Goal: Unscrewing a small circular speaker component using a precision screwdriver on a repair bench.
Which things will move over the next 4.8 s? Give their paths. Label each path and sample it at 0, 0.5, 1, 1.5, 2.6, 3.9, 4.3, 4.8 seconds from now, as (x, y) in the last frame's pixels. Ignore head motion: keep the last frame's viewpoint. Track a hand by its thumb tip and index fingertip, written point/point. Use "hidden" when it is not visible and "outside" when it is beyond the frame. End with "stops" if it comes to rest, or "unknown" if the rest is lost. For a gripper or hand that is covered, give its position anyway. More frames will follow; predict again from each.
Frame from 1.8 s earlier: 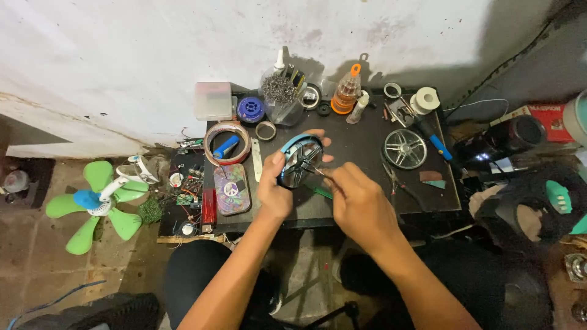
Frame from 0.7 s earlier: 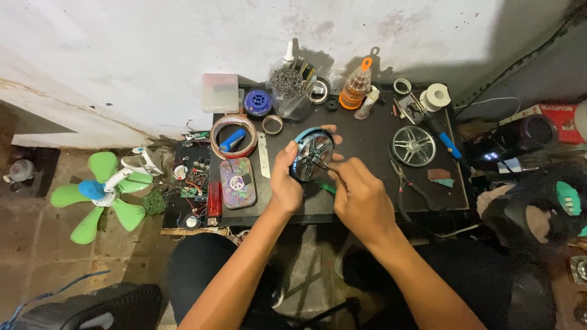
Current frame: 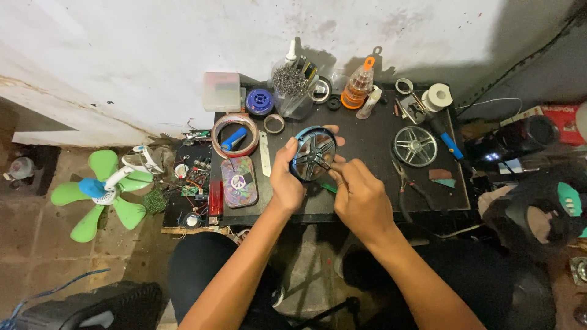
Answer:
blue-rimmed spoked speaker cover: (313, 155) (311, 155) (307, 153) (307, 152) (310, 152) (320, 157) (323, 163) (301, 150)
left hand: (294, 144)/(335, 130) (290, 140)/(333, 128) (286, 138)/(327, 127) (285, 133)/(326, 126) (290, 129)/(330, 127) (310, 134)/(335, 135) (307, 138)/(332, 144) (269, 123)/(330, 123)
right hand: (333, 168)/(330, 169) (330, 167)/(330, 170) (327, 167)/(327, 170) (328, 166)/(327, 169) (330, 168)/(331, 172) (334, 168)/(332, 171) (345, 159)/(342, 161) (331, 190)/(326, 190)

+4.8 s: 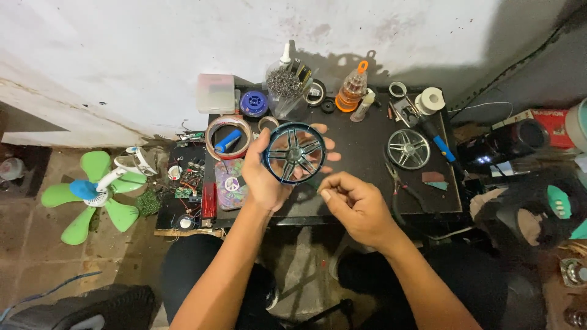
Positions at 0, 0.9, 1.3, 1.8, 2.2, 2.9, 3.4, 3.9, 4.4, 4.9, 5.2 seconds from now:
left hand: (263, 126)/(324, 127) (270, 133)/(324, 127) (270, 132)/(323, 125) (268, 132)/(322, 124) (269, 131)/(323, 123) (261, 131)/(321, 124) (258, 136)/(315, 121) (269, 147)/(316, 125) (273, 151)/(318, 125) (278, 156)/(319, 128) (279, 155)/(322, 130)
right hand: (325, 193)/(320, 193) (347, 168)/(337, 172) (347, 169)/(338, 174) (348, 169)/(339, 173) (358, 159)/(335, 172) (376, 155)/(366, 158) (362, 155)/(337, 155) (332, 176)/(332, 179) stops

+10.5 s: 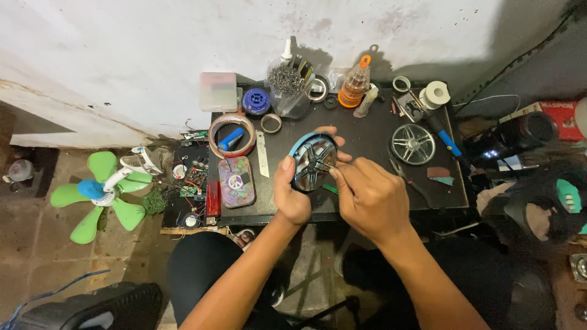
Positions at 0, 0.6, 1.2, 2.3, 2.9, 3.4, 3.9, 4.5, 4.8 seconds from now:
left hand: (287, 161)/(330, 131) (290, 158)/(334, 132) (288, 154)/(335, 132) (287, 156)/(331, 130) (287, 154)/(332, 131) (287, 156)/(333, 131) (291, 157)/(336, 133) (284, 152)/(331, 128) (269, 142)/(327, 120)
right hand: (335, 166)/(340, 180) (333, 166)/(337, 179) (335, 166)/(338, 180) (342, 171)/(349, 182) (340, 170)/(346, 181) (340, 169)/(342, 179) (338, 169)/(344, 180) (335, 164)/(342, 183) (348, 167)/(341, 181)

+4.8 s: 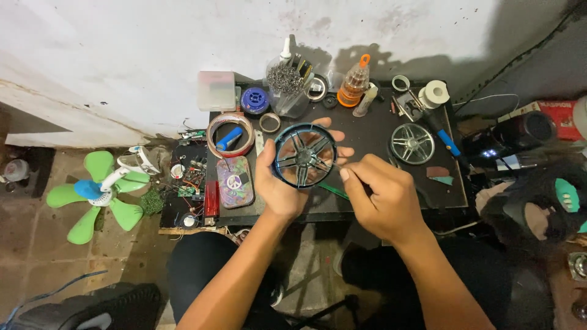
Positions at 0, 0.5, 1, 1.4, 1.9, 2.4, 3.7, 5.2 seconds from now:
blue-rimmed spoked speaker cover: (305, 157) (313, 160) (317, 162) (315, 161) stops
thin metal precision screwdriver: (338, 167) (334, 166) (331, 167) (330, 167) (328, 167) (328, 166) (329, 163) (349, 159)
left hand: (268, 142)/(327, 120) (287, 159)/(327, 126) (295, 160)/(336, 135) (290, 156)/(333, 131) (288, 152)/(332, 128) (284, 150)/(330, 127) (288, 146)/(328, 125) (283, 141)/(332, 127)
right hand: (347, 167)/(341, 181) (344, 169)/(343, 178) (339, 167)/(340, 174) (337, 165)/(338, 173) (335, 165)/(334, 173) (335, 165)/(333, 174) (329, 155)/(337, 179) (354, 152)/(346, 162)

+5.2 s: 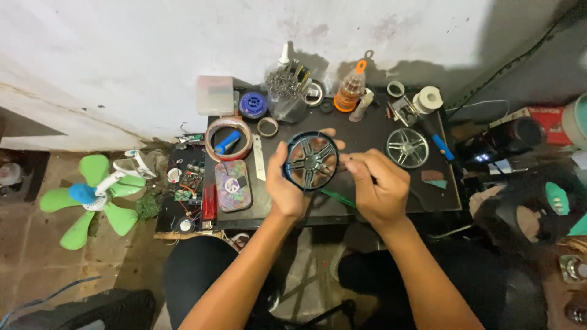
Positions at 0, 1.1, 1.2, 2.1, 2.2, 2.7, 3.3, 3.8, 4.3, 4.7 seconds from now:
blue-rimmed spoked speaker cover: (311, 160) (317, 165) (321, 168) (315, 165) (314, 165) (312, 163) (310, 161) (309, 160) (307, 159) (305, 157)
thin metal precision screwdriver: (345, 162) (333, 172) (333, 173) (330, 172) (329, 172) (327, 170) (327, 169) (327, 168) stops
left hand: (280, 145)/(328, 131) (296, 166)/(330, 136) (303, 170)/(335, 137) (294, 159)/(333, 139) (291, 159)/(330, 137) (286, 154)/(327, 133) (283, 151)/(325, 131) (281, 148)/(325, 129) (279, 146)/(324, 128) (277, 144)/(321, 125)
right hand: (350, 155)/(342, 165) (342, 174)/(344, 177) (341, 173)/(341, 179) (331, 169)/(334, 173) (331, 169)/(335, 173) (331, 166)/(334, 174) (330, 167)/(335, 174) (330, 165)/(334, 173) (330, 164)/(333, 171) (328, 163)/(333, 167)

